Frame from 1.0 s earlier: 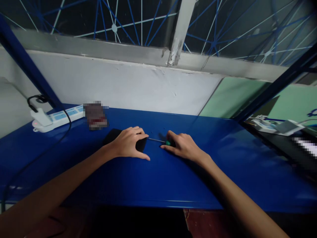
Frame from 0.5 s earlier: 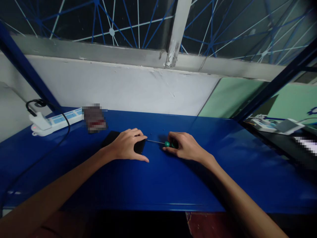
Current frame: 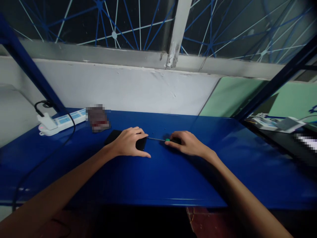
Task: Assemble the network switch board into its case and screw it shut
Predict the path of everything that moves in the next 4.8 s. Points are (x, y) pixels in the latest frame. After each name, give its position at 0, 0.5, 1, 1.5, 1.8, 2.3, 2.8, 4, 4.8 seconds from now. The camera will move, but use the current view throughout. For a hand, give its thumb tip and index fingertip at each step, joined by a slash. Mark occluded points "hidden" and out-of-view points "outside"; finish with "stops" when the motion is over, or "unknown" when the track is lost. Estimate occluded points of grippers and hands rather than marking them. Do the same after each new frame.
left hand: (150, 158)/(149, 137) (150, 155)/(148, 136) (149, 152)/(147, 135) (149, 150)/(146, 134) (149, 150)/(146, 134) (148, 149)/(146, 134) (149, 150)/(146, 134) (146, 153)/(146, 134) (146, 149)/(146, 133)
right hand: (166, 142)/(172, 144) (166, 139)/(169, 142) (163, 142)/(168, 141) (166, 142)/(169, 139) (165, 138)/(168, 140) (165, 142)/(170, 142) (163, 139)/(167, 143) (165, 143)/(168, 139) (166, 143)/(167, 140)

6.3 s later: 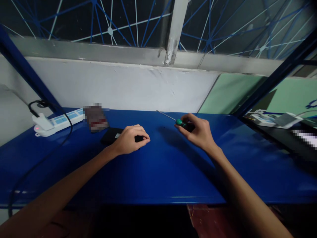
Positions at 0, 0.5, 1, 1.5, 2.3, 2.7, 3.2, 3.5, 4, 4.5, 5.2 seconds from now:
green and black screwdriver: (179, 123) (174, 128) (170, 130) (164, 143) stops
left hand: (149, 139)/(150, 141) (147, 137)/(145, 132) (139, 150)/(142, 133) (139, 146)/(141, 131) stops
right hand: (179, 126)/(181, 124) (174, 131)/(175, 130) (168, 135)/(171, 135) (159, 145)/(166, 148) (160, 143)/(165, 147) (160, 148)/(166, 145) (162, 143)/(165, 144) (162, 148)/(167, 144) (162, 143)/(168, 144) (160, 145)/(164, 144) (161, 146)/(165, 140)

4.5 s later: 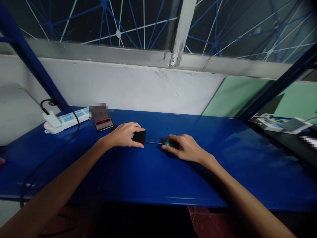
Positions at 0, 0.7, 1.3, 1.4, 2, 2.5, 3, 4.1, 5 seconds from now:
green and black screwdriver: (168, 144) (168, 144) (168, 143) (168, 144) (168, 144) (168, 143) (168, 144) (170, 142) (177, 133)
left hand: (144, 147)/(145, 131) (144, 147)/(145, 131) (144, 146)/(146, 131) (144, 147)/(145, 131) (144, 147)/(145, 131) (144, 147)/(145, 131) (144, 147)/(145, 131) (146, 148)/(148, 132) (151, 139)/(151, 140)
right hand: (164, 146)/(168, 145) (165, 147)/(169, 141) (165, 147)/(174, 145) (165, 148)/(172, 143) (165, 148)/(174, 144) (166, 144)/(172, 147) (164, 147)/(171, 143) (164, 144)/(173, 147) (171, 135)/(180, 140)

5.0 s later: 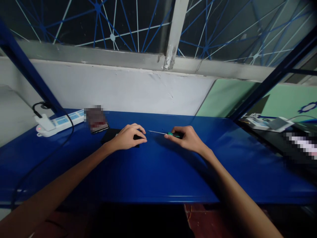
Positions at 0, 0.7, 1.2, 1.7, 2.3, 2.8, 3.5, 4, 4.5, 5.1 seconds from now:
green and black screwdriver: (170, 134) (172, 136) (172, 136) (173, 134) (173, 134) (172, 135) (171, 135) (174, 131) (180, 131) (180, 133)
black switch case cover: (121, 138) (121, 138) (121, 138) (121, 138) (121, 138) (121, 138) (121, 138) (121, 138) (128, 133) (136, 124)
left hand: (146, 140)/(146, 141) (152, 134)/(145, 143) (149, 132)/(151, 135) (151, 137)/(154, 136) (150, 139)/(153, 133) (151, 140)/(152, 132) (152, 143)/(152, 134) (136, 144)/(143, 125) (138, 137)/(142, 126) (135, 109)/(145, 112)
right hand: (165, 136)/(174, 141) (166, 138)/(175, 141) (166, 137)/(175, 141) (167, 135)/(176, 140) (167, 135)/(176, 140) (167, 136)/(176, 141) (167, 136)/(176, 141) (169, 132)/(178, 137) (178, 134)/(182, 135) (155, 118)/(165, 131)

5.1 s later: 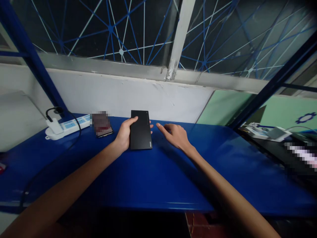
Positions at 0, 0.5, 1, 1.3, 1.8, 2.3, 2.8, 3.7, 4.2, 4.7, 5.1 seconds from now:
green and black screwdriver: (183, 140) (185, 143) (185, 143) (185, 143) (185, 143) (183, 133) (163, 120) (162, 126) (161, 126) stops
black switch case cover: (141, 130) (152, 132) (155, 122) (142, 126) stops
green circuit board in metal tray: hidden (138, 133) (134, 155) (138, 159) (140, 155) stops
left hand: (140, 117)/(149, 120) (146, 120)/(144, 122) (147, 155)/(146, 154) (150, 159)/(145, 157) (152, 156)/(146, 152) (152, 144)/(147, 142) (152, 142)/(154, 134) (154, 146)/(155, 148) (154, 146)/(155, 148) (154, 147)/(154, 148) (154, 148)/(152, 148)
right hand: (158, 125)/(167, 138) (153, 132)/(165, 141) (154, 120)/(163, 129) (141, 127)/(148, 132) (152, 123)/(156, 128) (182, 137)/(184, 136) (159, 117)/(164, 122) (155, 123)/(160, 126) (154, 124)/(160, 127) (152, 127)/(157, 129) (150, 131)/(155, 129)

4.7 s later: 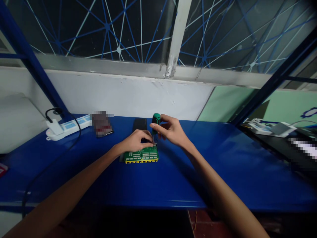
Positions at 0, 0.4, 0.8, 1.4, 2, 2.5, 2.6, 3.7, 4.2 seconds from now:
right hand: (151, 125)/(156, 126) (149, 128)/(154, 127) (150, 127)/(154, 126) (148, 128)/(149, 125) (148, 128)/(149, 126) (147, 128)/(148, 127) stops

